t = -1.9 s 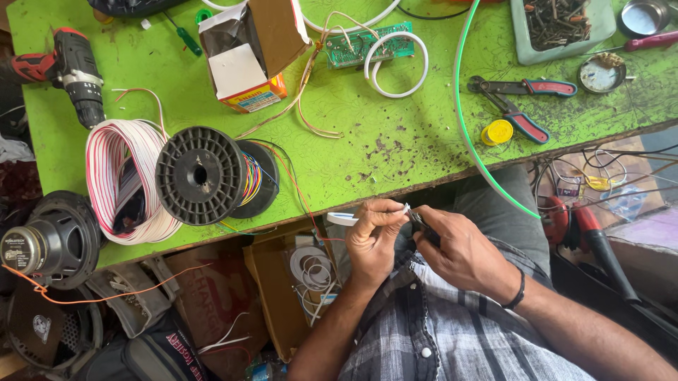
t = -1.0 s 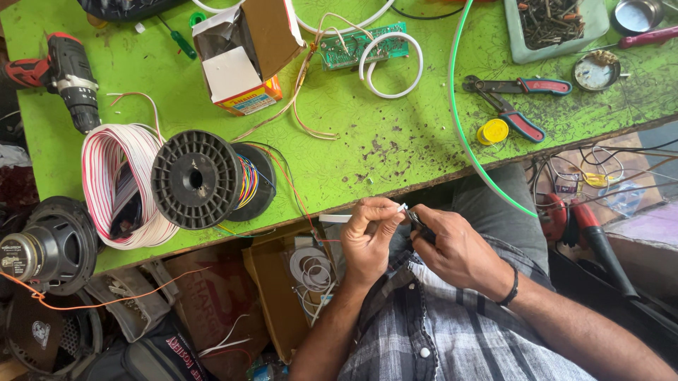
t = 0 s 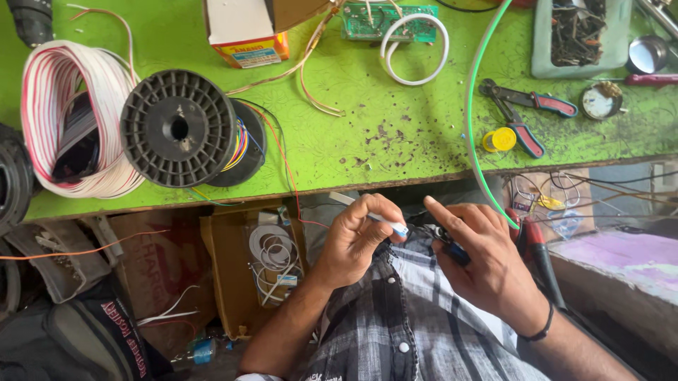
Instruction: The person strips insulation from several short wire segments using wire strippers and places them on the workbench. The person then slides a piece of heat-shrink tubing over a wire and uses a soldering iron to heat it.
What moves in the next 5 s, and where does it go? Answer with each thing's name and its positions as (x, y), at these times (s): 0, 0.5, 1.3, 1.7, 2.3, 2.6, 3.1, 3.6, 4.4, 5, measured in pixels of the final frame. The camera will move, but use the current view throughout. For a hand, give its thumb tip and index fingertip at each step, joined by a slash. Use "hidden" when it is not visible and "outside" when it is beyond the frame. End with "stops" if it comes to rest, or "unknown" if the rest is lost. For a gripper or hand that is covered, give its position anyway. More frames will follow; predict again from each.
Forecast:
short white flexible LED strip with blue stripe: (338, 197) (331, 197) (320, 197) (315, 197) (327, 197) (335, 198) (335, 197) (333, 195) (337, 199) (327, 200)
blue-handled wire cutters: (449, 244) (436, 246) (414, 240) (408, 241) (398, 239) (393, 240) (394, 235) (396, 233) (404, 228) (427, 230)
left hand: (387, 227)/(396, 222) (390, 233)/(396, 226) (377, 225)/(380, 223) (372, 227)/(375, 225) (360, 227)/(367, 228) (360, 229)/(368, 231) (361, 226)/(369, 228) (367, 225)/(372, 225) (368, 228)/(371, 228) (357, 233)/(361, 229)
right hand: (439, 251)/(430, 203) (434, 262)/(412, 204) (417, 254)/(397, 201) (413, 253)/(393, 205) (397, 251)/(381, 206) (398, 247)/(377, 207) (408, 242)/(376, 207) (410, 235)/(378, 207) (402, 237)/(378, 208) (423, 224)/(421, 200)

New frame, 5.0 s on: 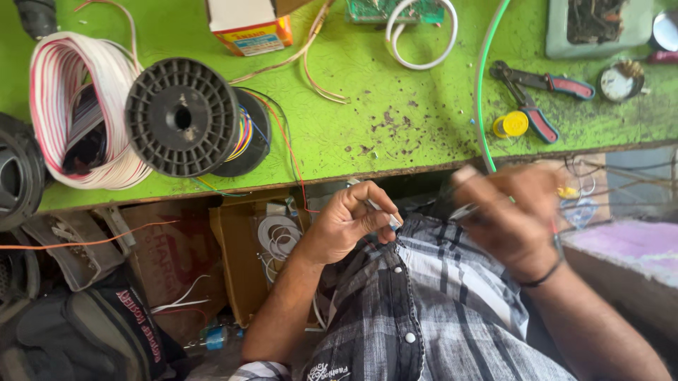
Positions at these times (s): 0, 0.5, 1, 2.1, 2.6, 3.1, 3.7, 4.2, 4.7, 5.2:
short white flexible LED strip with blue stripe: (352, 183) (335, 166) (384, 96) (344, 142) (337, 149) (334, 147) (333, 145) (332, 146) (330, 159) (328, 163)
blue-handled wire cutters: (466, 212) outside outside (487, 192) (472, 192) (463, 191) (462, 197) (461, 207) (448, 207) (438, 208)
left hand: (385, 218)/(389, 214) (417, 264)/(430, 244) (447, 186)/(454, 165) (420, 174)/(421, 156) (413, 176)/(412, 161) (409, 178)/(408, 164) (404, 178)/(405, 168) (407, 182)/(407, 175) (402, 182)/(397, 173) (395, 185)/(387, 176)
right hand: (459, 207)/(459, 178) (501, 25)/outside (503, 117)/(497, 94) (473, 203)/(477, 153) (468, 212)/(463, 163) (460, 217)/(453, 166) (453, 218)/(450, 166) (444, 226)/(440, 165) (424, 220)/(440, 160) (417, 223)/(436, 161)

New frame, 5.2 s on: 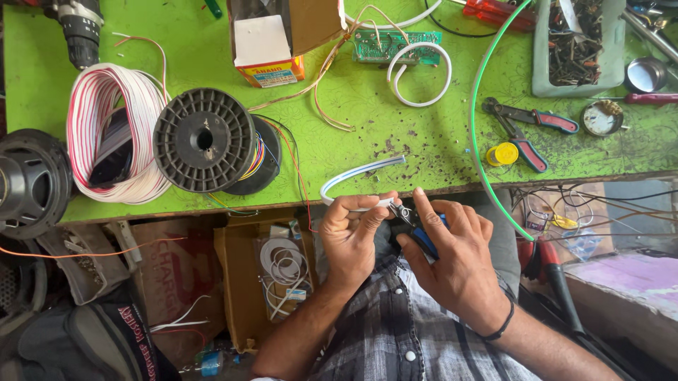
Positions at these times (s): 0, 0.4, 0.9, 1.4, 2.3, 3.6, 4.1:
right hand: (402, 243)/(417, 190) (402, 243)/(419, 192) (402, 242)/(414, 191) (403, 238)/(416, 186) (416, 239)/(402, 198) (409, 243)/(399, 201) (406, 235)/(405, 191)

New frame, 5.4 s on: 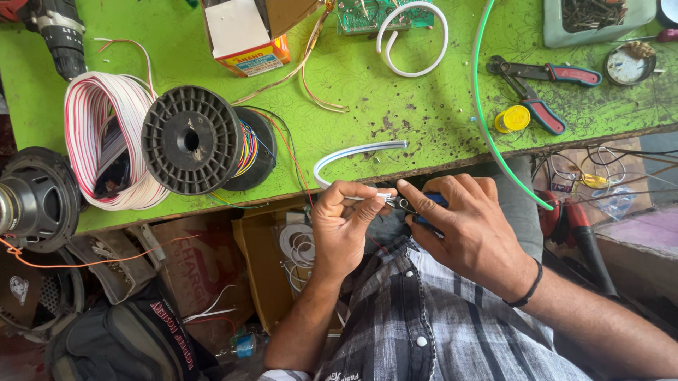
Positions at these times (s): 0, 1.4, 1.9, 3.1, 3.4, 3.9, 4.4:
short white flexible LED strip with blue stripe: (318, 167) (321, 176) (322, 174) (332, 159) stops
blue-handled wire cutters: (424, 213) (416, 218) (424, 216) (447, 215) stops
left hand: (378, 199)/(374, 193) (379, 199)/(371, 194) (372, 198)/(367, 190) (404, 205)/(407, 196) stops
right hand: (409, 227)/(399, 184) (400, 227)/(391, 185) (422, 223)/(400, 196) (436, 231)/(423, 189) stops

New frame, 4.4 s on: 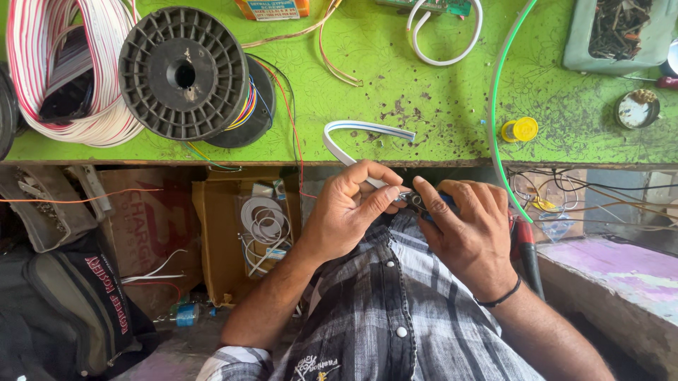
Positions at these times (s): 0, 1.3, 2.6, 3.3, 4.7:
short white flexible LED strip with blue stripe: (327, 129) (327, 129) (324, 131) (323, 130) (334, 116)

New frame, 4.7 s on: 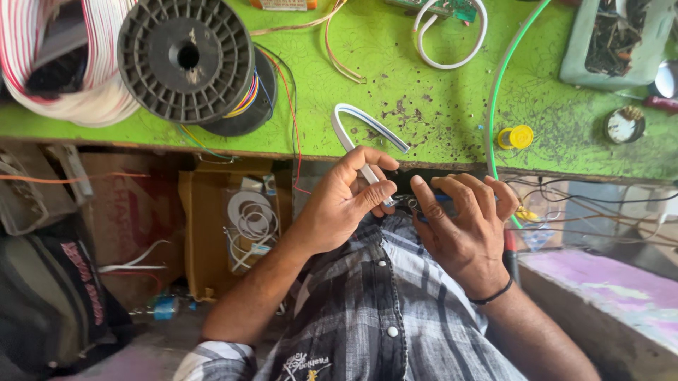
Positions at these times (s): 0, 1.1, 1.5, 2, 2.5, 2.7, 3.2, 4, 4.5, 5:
short white flexible LED strip with blue stripe: (337, 110) (340, 111) (338, 112) (337, 112) (338, 111) (339, 113) (340, 112) (335, 110) (331, 90) (363, 84)
blue-handled wire cutters: (432, 207) (434, 211) (429, 209) (427, 206) (432, 203) (434, 205) (429, 205) (501, 148) (534, 69) (527, 88)
left hand: (395, 187)/(395, 168) (402, 187)/(405, 174) (399, 185)/(402, 170) (399, 185)/(399, 171) (400, 187)/(400, 172) (401, 188)/(401, 172) (399, 188)/(402, 173) (390, 177)/(387, 156) (368, 126)/(372, 113) (418, 137)/(418, 110)
right hand: (417, 217)/(414, 181) (419, 211)/(415, 187) (420, 215)/(414, 186) (418, 216)/(411, 185) (431, 211)/(412, 184) (434, 211)/(415, 186) (430, 200)/(411, 188) (495, 130)/(507, 106) (504, 58)/(539, 22) (434, 166)/(420, 149)

